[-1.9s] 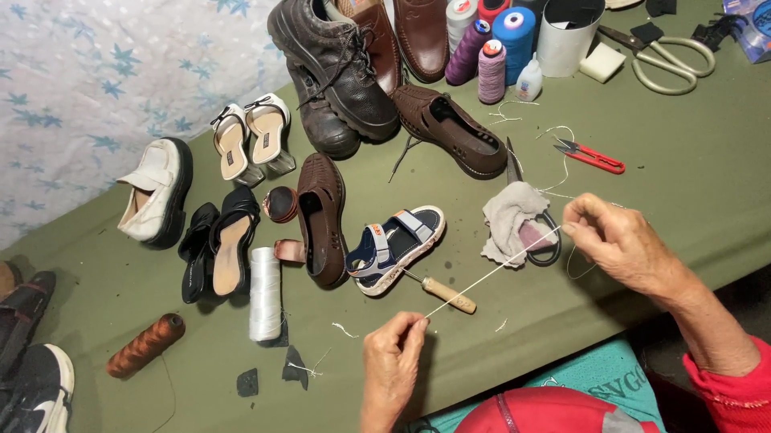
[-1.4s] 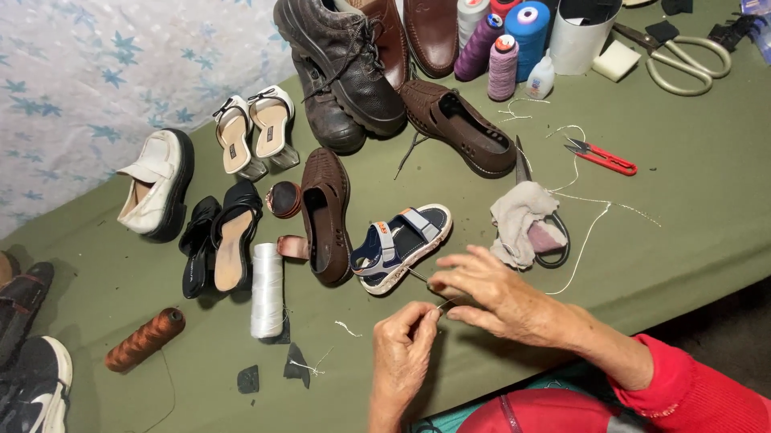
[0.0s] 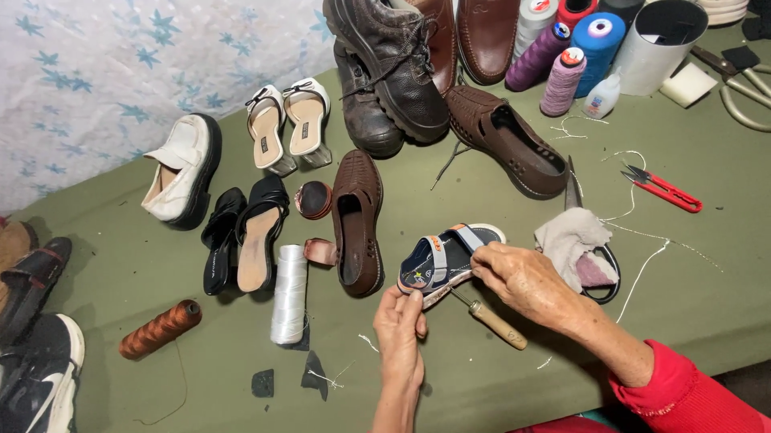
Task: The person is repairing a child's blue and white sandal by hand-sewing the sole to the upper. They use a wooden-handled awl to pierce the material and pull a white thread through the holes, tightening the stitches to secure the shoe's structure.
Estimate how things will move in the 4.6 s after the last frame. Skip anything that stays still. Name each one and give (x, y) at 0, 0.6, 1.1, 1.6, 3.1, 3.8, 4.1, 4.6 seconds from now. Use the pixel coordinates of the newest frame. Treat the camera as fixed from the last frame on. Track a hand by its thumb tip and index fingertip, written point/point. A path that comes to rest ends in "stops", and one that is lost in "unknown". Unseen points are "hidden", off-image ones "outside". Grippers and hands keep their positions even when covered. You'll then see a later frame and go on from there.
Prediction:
child's blue and white sandal: (448, 261) (452, 297) (456, 309) (460, 291) (476, 312) (479, 310) (475, 309) (473, 312)
length of white thread: (634, 286) (627, 287) (608, 295) (619, 293) (628, 304) (634, 304) (629, 301) (617, 299)
left hand: (417, 292)/(416, 289) (460, 351)/(450, 334) (472, 365)/(459, 350) (460, 351)/(446, 342) (464, 348)/(464, 330) (463, 347)/(478, 331) (458, 361)/(477, 336) (462, 358)/(464, 336)
right hand: (476, 268)/(480, 270) (480, 291)/(486, 291) (481, 309)/(481, 294) (487, 304)/(483, 292) (502, 342)/(498, 318) (505, 324)/(502, 312) (502, 324)/(501, 308) (505, 325)/(499, 317)

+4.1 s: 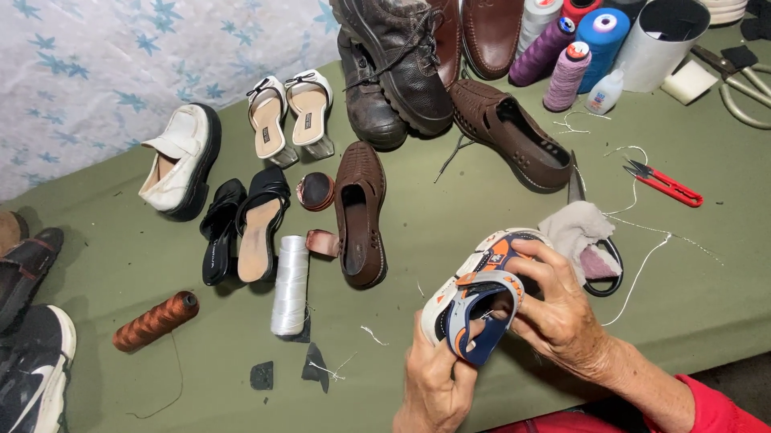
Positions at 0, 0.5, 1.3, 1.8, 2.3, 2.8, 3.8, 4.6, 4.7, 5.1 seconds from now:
wooden-handled awl: (471, 310) (471, 310) (471, 310) (471, 310) (490, 298) hidden hidden (506, 329) stops
length of white thread: (634, 285) (620, 284) (616, 281) (627, 284) (624, 294) (628, 295) (613, 294) (607, 288) (606, 288) (612, 293)
left hand: (462, 347)/(482, 322) (464, 346)/(468, 323) (468, 334)/(464, 310) (464, 336)/(468, 312) (469, 328)/(468, 311) (472, 327)/(471, 314) (485, 333)/(479, 316) (482, 327)/(478, 315) (481, 327)/(477, 317) (478, 332)/(472, 315)
right hand: (506, 311)/(504, 296) (509, 312)/(502, 305) (501, 306)/(494, 291) (504, 300)/(495, 281) (494, 316)/(499, 299) (492, 325)/(496, 305) (511, 350)/(507, 352) (515, 352)/(504, 351) (518, 354)/(507, 343) (516, 352)/(505, 341)

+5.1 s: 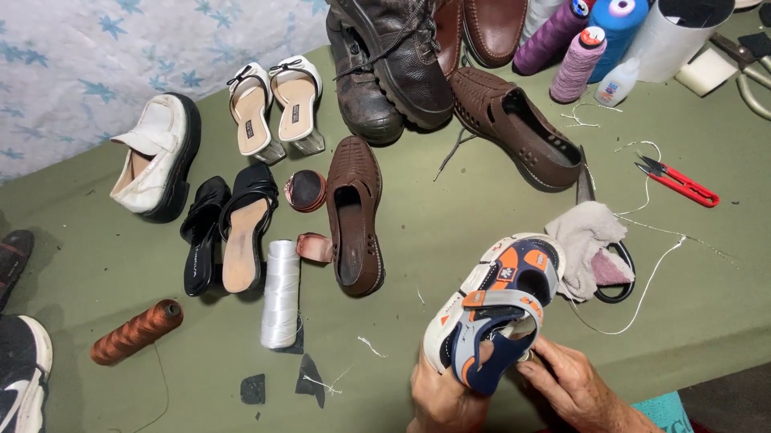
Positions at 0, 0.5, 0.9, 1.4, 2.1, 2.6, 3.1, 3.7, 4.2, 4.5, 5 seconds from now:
child's blue and white sandal: (494, 313) (493, 317) (500, 317) (499, 315) (499, 255) (510, 271) (523, 309) (510, 290) (499, 282) (502, 282) (532, 334)
wooden-handled awl: (525, 357) hidden hidden hidden (521, 312) (531, 325) (554, 356) (542, 347) (537, 348) (536, 342) (543, 340)
length of white thread: (636, 313) (631, 314) (627, 316) (628, 316) (650, 322) (673, 326) (654, 336) (628, 357) (602, 344) (604, 344) (659, 318)
left hand: (487, 352)/(480, 334) (497, 357)/(488, 342) (492, 351)/(490, 335) (504, 358)/(498, 338) (479, 304)/(483, 293) (500, 342)/(470, 323) (494, 360)/(477, 344) (501, 337)/(482, 345) (482, 331)/(448, 318) (487, 340)/(470, 340) (489, 391)/(429, 365)
right hand: (523, 365)/(511, 352) (518, 363)/(516, 390) (520, 359)/(501, 357) (520, 354)/(502, 330) (520, 321)/(511, 313) (530, 342)/(523, 318) (556, 367)/(548, 336) (542, 363)/(546, 333) (542, 366)/(545, 339) (540, 356)/(533, 335) (563, 356)/(553, 326)

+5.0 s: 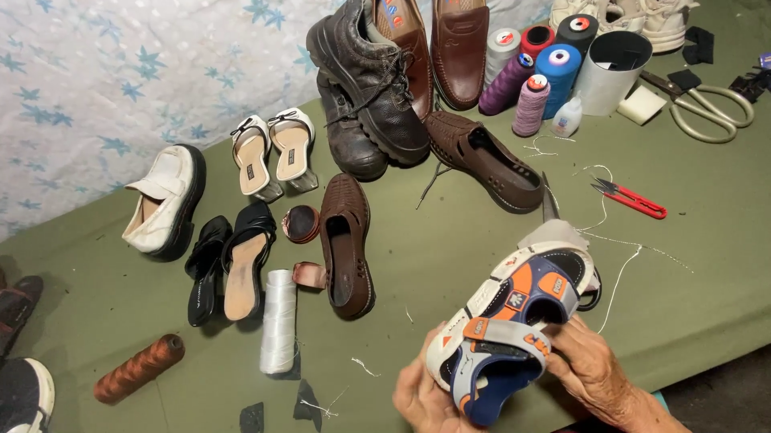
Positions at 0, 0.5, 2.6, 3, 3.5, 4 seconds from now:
child's blue and white sandal: (508, 332) (480, 314) hidden (416, 305) (422, 294) (412, 291)
wooden-handled awl: (527, 346) (532, 341) (555, 349) (502, 357) (523, 345) (604, 371)
length of white thread: (610, 308) (608, 310) hidden (482, 305) (478, 329) (505, 353)
left hand: (474, 384)/(420, 367) (461, 348)/(447, 314) unknown
right hand: (545, 359)/(535, 332) (532, 349)/(531, 330) (525, 365)/(523, 356) (475, 353)/(479, 332) (494, 340)/(502, 346) (563, 386)/(573, 397)

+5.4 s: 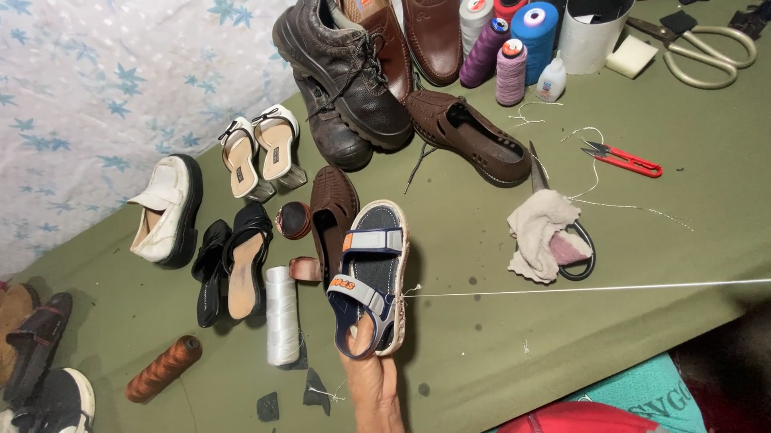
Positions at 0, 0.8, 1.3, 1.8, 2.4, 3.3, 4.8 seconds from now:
child's blue and white sandal: (370, 279) (367, 280) (398, 277) (422, 276) (428, 281) (415, 272) (470, 355)
wooden-handled awl: hidden hidden (632, 282) (488, 302) (512, 273) (517, 328) (588, 293)
length of white thread: hidden hidden (520, 302) (560, 294) (480, 298) (466, 314) (519, 309)
left hand: (374, 305)/(358, 281) (371, 309)/(355, 286) (399, 306)/(386, 281) (421, 304)/(408, 276) (425, 307)/(417, 283) (412, 299)/(399, 272) (437, 311)/(428, 295)

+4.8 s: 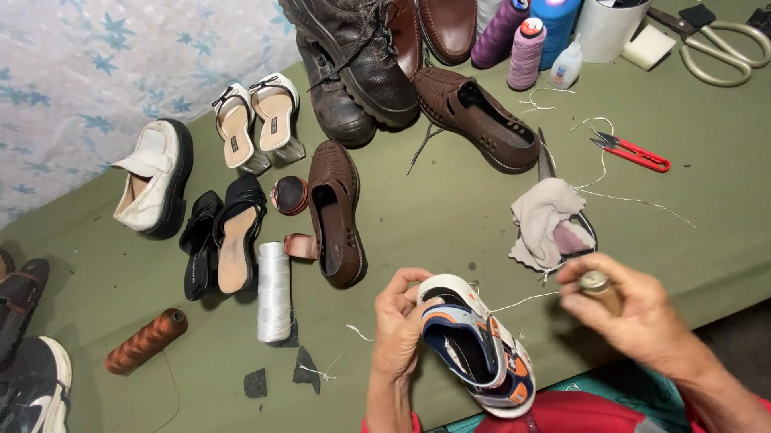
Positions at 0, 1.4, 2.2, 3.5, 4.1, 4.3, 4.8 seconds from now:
child's blue and white sandal: (475, 345) (482, 335) (484, 356) (505, 360) (520, 349) (528, 351) (506, 345)
wooden-handled awl: (596, 287) (546, 292) (647, 367) (573, 375) (592, 370) (598, 372) (596, 376)
length of white thread: (524, 301) (594, 276) (569, 289) (576, 293) stops
left hand: (443, 299)/(433, 282) (455, 325)/(463, 312) (459, 341)/(475, 331) (471, 349)/(480, 342) (477, 363)/(473, 340) (484, 371)/(475, 341) (461, 359)/(453, 339)
right hand: (568, 304)/(564, 281) (539, 306)/(532, 287) (653, 381)/(616, 338) (579, 387)/(601, 392) (591, 381)/(578, 356) (593, 380)/(583, 359) (595, 389)/(582, 369)

